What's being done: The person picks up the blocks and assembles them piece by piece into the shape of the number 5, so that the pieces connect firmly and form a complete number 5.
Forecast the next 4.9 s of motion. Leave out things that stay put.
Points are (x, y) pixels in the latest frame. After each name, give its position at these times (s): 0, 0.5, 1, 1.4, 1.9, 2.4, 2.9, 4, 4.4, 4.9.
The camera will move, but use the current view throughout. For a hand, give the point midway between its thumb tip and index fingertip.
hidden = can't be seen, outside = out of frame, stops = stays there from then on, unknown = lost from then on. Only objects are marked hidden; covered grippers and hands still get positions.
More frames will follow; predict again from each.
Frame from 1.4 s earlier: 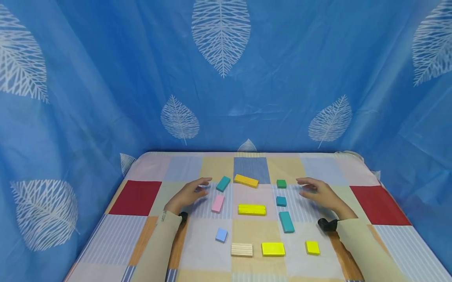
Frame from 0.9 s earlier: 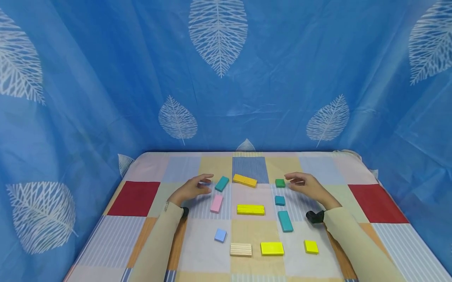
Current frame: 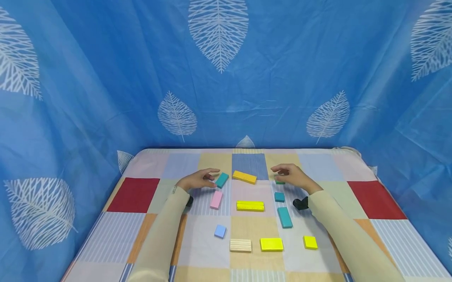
right hand: (275, 174) (269, 174) (263, 174) (258, 175) (252, 178) (254, 178) (256, 176) (260, 176) stops

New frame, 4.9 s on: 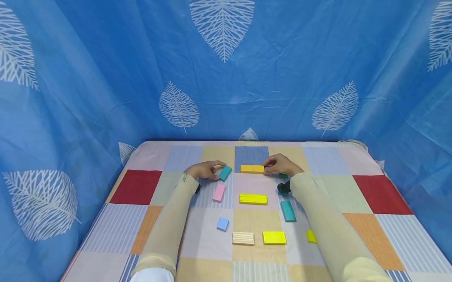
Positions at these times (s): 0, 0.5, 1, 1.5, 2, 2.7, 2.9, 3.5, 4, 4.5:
teal rectangular block: (225, 173) (229, 173) (232, 173) (234, 171) stops
left hand: (224, 173) (227, 173) (231, 173) (234, 172) stops
right hand: (265, 170) (265, 170) (265, 170) (265, 170) (265, 169) (265, 170) (266, 169) (273, 159) (288, 161) (291, 170)

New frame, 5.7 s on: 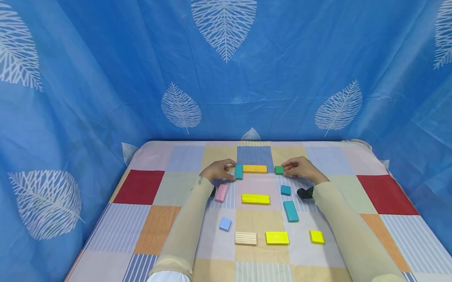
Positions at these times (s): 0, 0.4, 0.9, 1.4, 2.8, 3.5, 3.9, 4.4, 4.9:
left hand: (238, 172) (238, 172) (238, 172) (238, 172) (236, 170) (227, 173) (223, 179) (220, 186) (217, 191)
right hand: (285, 170) (282, 169) (278, 169) (277, 169) (276, 166) (277, 164) (277, 171) (276, 178) (270, 194)

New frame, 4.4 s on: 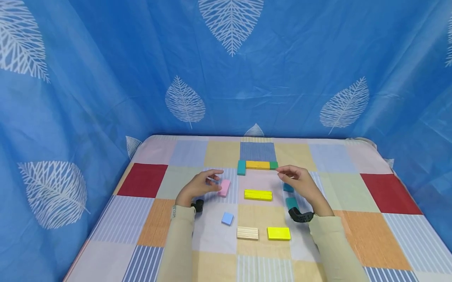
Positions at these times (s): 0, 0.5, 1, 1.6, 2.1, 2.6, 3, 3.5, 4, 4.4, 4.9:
pink rectangular block: (224, 188) (224, 188) (224, 188) (226, 188) (231, 188) (235, 186) (238, 184) (239, 183) stops
left hand: (223, 182) (220, 187) (220, 188) (223, 188) (230, 188) (233, 187) (236, 186) (237, 184) stops
right hand: (280, 174) (273, 190) (272, 197) (272, 198) (272, 197) (273, 196) (274, 196) stops

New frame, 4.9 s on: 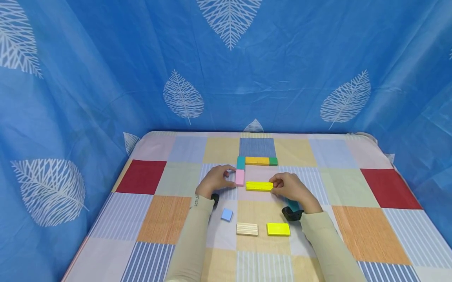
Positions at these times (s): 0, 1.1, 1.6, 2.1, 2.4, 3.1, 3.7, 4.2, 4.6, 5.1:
left hand: (238, 179) (238, 179) (238, 180) (238, 180) (238, 180) (235, 177) (236, 185) (233, 202) (227, 216) (225, 216)
right hand: (273, 189) (272, 183) (271, 182) (271, 182) (271, 182) (275, 175) (290, 174) (294, 184) stops

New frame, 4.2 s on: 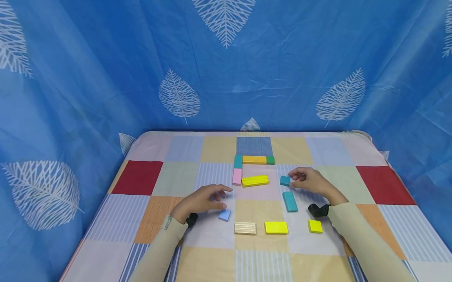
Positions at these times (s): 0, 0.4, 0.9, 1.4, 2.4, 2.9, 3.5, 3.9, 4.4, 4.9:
small teal square block: (285, 181) (285, 181) (284, 181) (280, 181) (275, 182) stops
left hand: (231, 201) (225, 216) stops
right hand: (291, 182) (292, 184) (290, 183) (287, 183) (281, 185) (280, 185) (281, 183) (286, 181) (295, 189) (298, 199)

